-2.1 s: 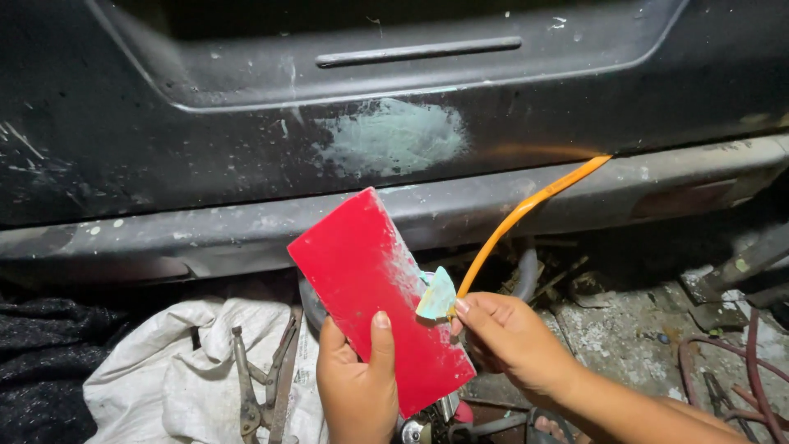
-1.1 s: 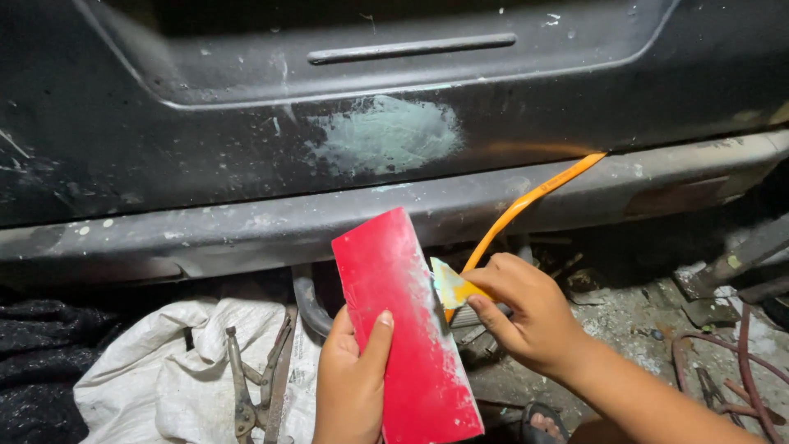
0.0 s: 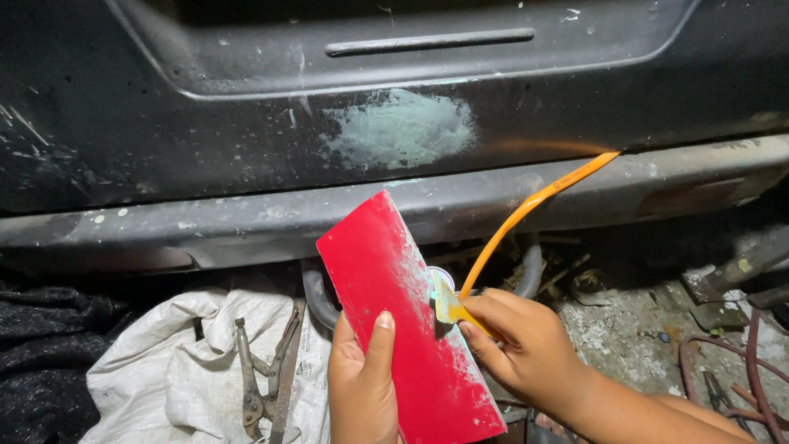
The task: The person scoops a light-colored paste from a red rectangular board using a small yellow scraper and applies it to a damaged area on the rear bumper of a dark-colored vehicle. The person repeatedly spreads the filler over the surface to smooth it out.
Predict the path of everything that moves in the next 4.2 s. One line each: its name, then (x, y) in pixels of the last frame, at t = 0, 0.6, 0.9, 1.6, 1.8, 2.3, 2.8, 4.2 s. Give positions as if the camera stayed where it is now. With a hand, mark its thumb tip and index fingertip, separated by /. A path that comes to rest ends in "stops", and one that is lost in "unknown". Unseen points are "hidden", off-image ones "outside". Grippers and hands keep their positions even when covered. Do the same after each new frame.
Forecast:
red rectangular board: (409, 323) (440, 337) (436, 336) (434, 344) (438, 343) (431, 341) (422, 334) (400, 315)
small yellow scraper: (452, 307) (485, 256) (480, 257) (476, 275) (467, 282) (447, 294) (445, 297) (465, 298)
left hand: (384, 313)/(378, 284) (425, 316)/(440, 299) (417, 313)/(435, 303) (413, 313)/(427, 310) (419, 313)/(432, 307) (402, 313)/(410, 299) (392, 314)/(399, 297) (371, 304)/(373, 274)
right hand: (466, 326)/(453, 307) (502, 269)/(478, 297) (495, 269)/(478, 301) (494, 289)/(473, 310) (483, 300)/(466, 305) (457, 312)/(453, 305) (453, 324)/(454, 314) (474, 316)/(473, 328)

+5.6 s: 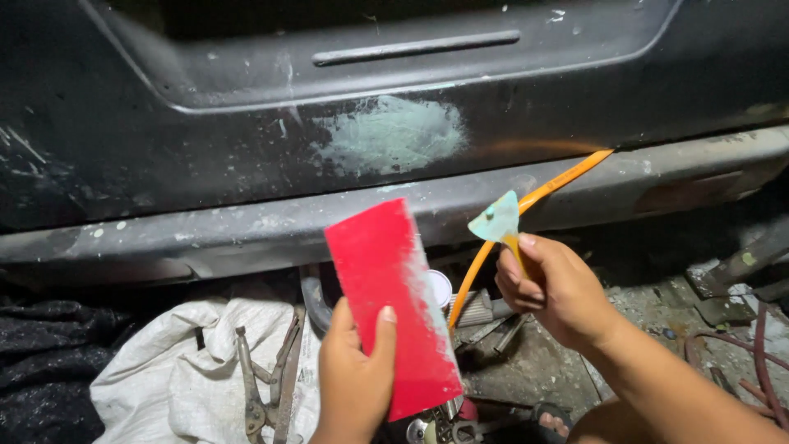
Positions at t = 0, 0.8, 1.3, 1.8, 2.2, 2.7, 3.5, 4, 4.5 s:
red rectangular board: (392, 310) (338, 282) (316, 277) (308, 270) (312, 268) (309, 269) (301, 276) (297, 277) (297, 281)
small yellow scraper: (504, 231) (428, 191) (383, 177) (392, 174) (383, 167) (365, 146) (363, 128) (381, 124) (365, 130)
left hand: (386, 312)/(387, 302) (321, 277)/(326, 269) (300, 273)/(304, 265) (295, 269)/(298, 264) (301, 265)/(302, 263) (296, 267)/(299, 263) (286, 274)/(288, 267) stops
right hand: (520, 237)/(519, 283) (444, 204)/(433, 215) (398, 187)/(402, 185) (410, 185)/(406, 174) (399, 177)/(398, 174) (381, 163)/(377, 175) (371, 148)/(360, 158) (384, 141)/(375, 155) (373, 149)/(362, 162)

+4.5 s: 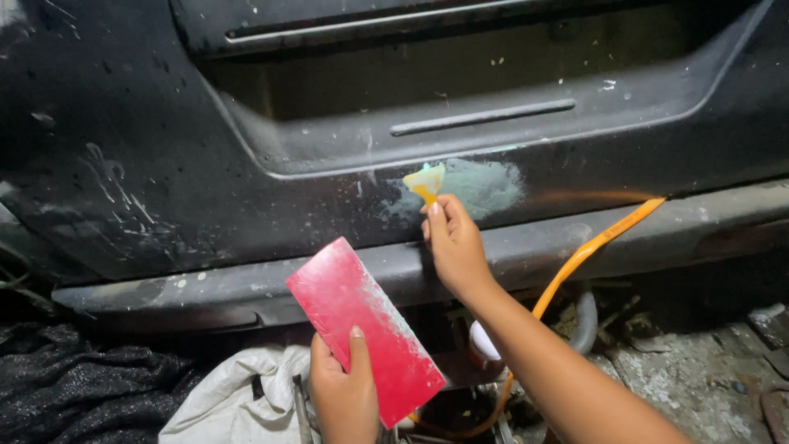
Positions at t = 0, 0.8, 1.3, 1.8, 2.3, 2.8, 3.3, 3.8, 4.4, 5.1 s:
red rectangular board: (365, 333) (370, 333) (373, 328) (364, 333) (367, 333) (368, 334) (369, 334) (343, 323) (355, 327) (370, 332)
small yellow scraper: (427, 189) (419, 203) (433, 201) (429, 188) (434, 198) (427, 205) (430, 196) (432, 196) (399, 186) (426, 179)
left hand: (353, 330)/(353, 324) (357, 329)/(357, 325) (360, 326)/(361, 324) (352, 329)/(352, 324) (354, 329)/(355, 325) (356, 330)/(357, 324) (357, 330)/(357, 325) (330, 321)/(332, 313) (337, 325)/(338, 313) (359, 329)/(358, 321)
right hand: (434, 205)/(424, 218) (430, 219)/(419, 229) (443, 219)/(437, 208) (429, 209)/(434, 203) (430, 218)/(429, 225) (425, 225)/(424, 232) (428, 217)/(425, 225) (447, 212)/(462, 223) (406, 188)/(431, 201) (435, 184)/(453, 196)

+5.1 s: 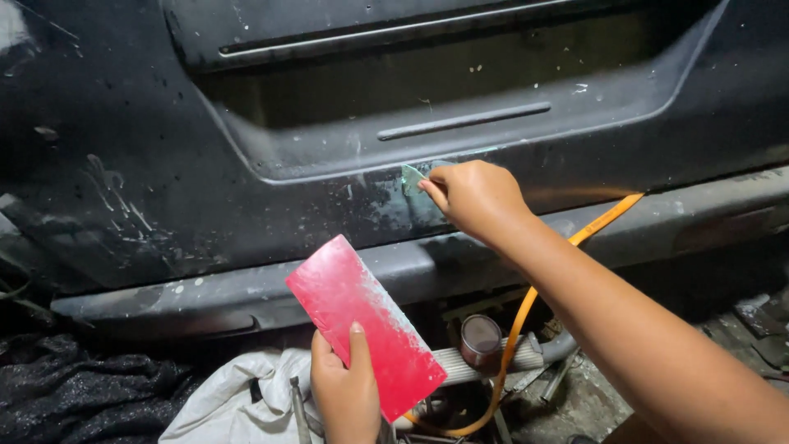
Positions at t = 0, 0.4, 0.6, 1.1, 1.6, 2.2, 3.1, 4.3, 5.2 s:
red rectangular board: (365, 329) (359, 321) (361, 321) (361, 324) (358, 325) (367, 321) (368, 317) (340, 326) (348, 327)
small yellow scraper: (415, 180) (424, 179) (430, 178) (446, 175) (414, 179) (452, 175) (410, 183) (408, 193) (435, 181)
left hand: (354, 326)/(353, 319) (348, 318)/(349, 315) (349, 319)/(351, 316) (349, 320)/(350, 316) (347, 321)/(345, 313) (355, 316)/(356, 312) (357, 314)/(358, 310) (326, 323)/(322, 310) (333, 323)/(331, 312)
right hand: (424, 185)/(442, 196) (433, 181)/(458, 202) (439, 180)/(464, 202) (455, 177)/(479, 199) (423, 185)/(444, 200) (459, 177)/(484, 196) (418, 188)/(444, 208) (409, 196)/(398, 229) (438, 185)/(424, 214)

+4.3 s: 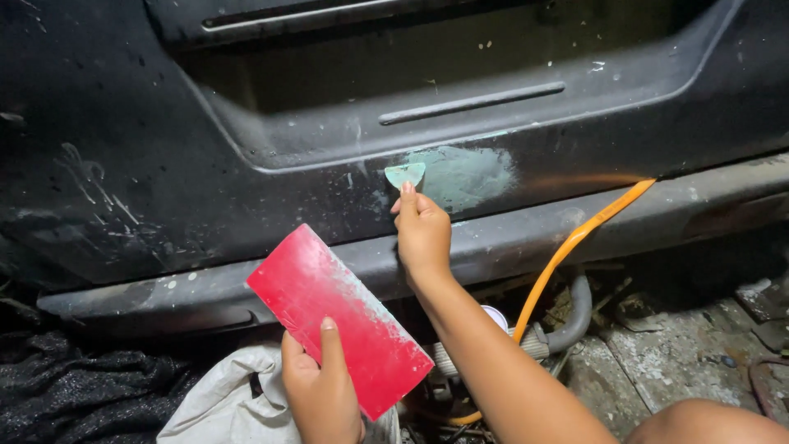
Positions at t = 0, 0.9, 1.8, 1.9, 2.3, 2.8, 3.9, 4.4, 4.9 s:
red rectangular board: (339, 322) (347, 323) (353, 319) (353, 321) (346, 318) (396, 337) (401, 338) (435, 353) (467, 366)
small yellow scraper: (407, 181) (435, 169) (417, 183) (427, 167) (409, 212) (497, 240) (460, 348) (502, 366) (506, 307)
left hand: (324, 320)/(320, 306) (331, 320)/(329, 307) (337, 317)/(334, 306) (339, 319)/(336, 307) (331, 315)/(329, 303) (374, 321)/(379, 310) (385, 336)/(376, 315) (415, 337)/(423, 320) (453, 377)/(460, 340)
right hand: (408, 185)/(397, 220) (439, 173)/(424, 203) (423, 190)/(410, 224) (431, 171)/(418, 203) (412, 213)/(414, 241) (495, 243)/(525, 274) (462, 338)/(505, 381) (509, 359)/(536, 366) (497, 299)/(522, 309)

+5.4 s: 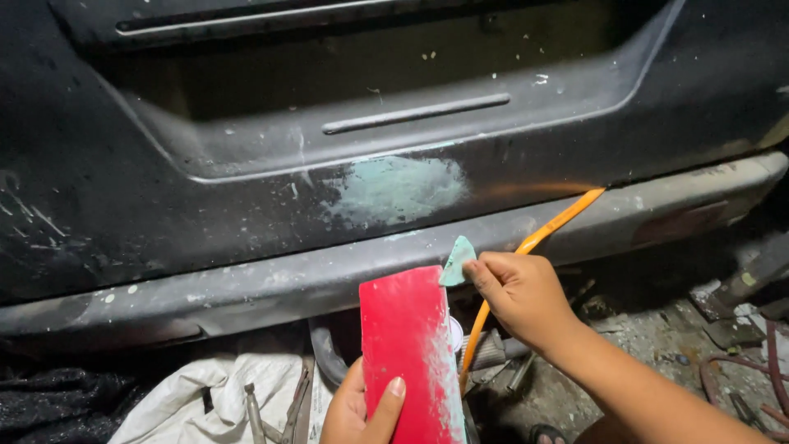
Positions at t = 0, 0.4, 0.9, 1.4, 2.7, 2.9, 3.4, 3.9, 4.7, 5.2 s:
red rectangular board: (412, 375) (393, 372) (384, 372) (407, 374) (383, 372) (383, 370) (408, 374) (395, 379) (408, 372) (349, 355)
small yellow scraper: (460, 265) (436, 302) (425, 367) (432, 284) (421, 367) (433, 356) (450, 291) (429, 329) (438, 328) (426, 386)
left hand: (397, 380)/(401, 348) (381, 369)/(385, 345) (367, 362)/(367, 339) (393, 358)/(406, 335) (358, 352)/(371, 335) (358, 353)/(370, 332) (397, 367)/(398, 346) (380, 366)/(386, 354) (392, 361)/(400, 337) (336, 353)/(340, 330)
right hand: (467, 264)/(506, 293) (440, 304)/(483, 325) (429, 368)/(470, 382) (440, 286)/(475, 316) (427, 364)/(473, 383) (438, 351)/(480, 381) (459, 291)/(498, 319) (435, 330)/(477, 351) (442, 322)/(483, 346) (428, 381)/(479, 380)

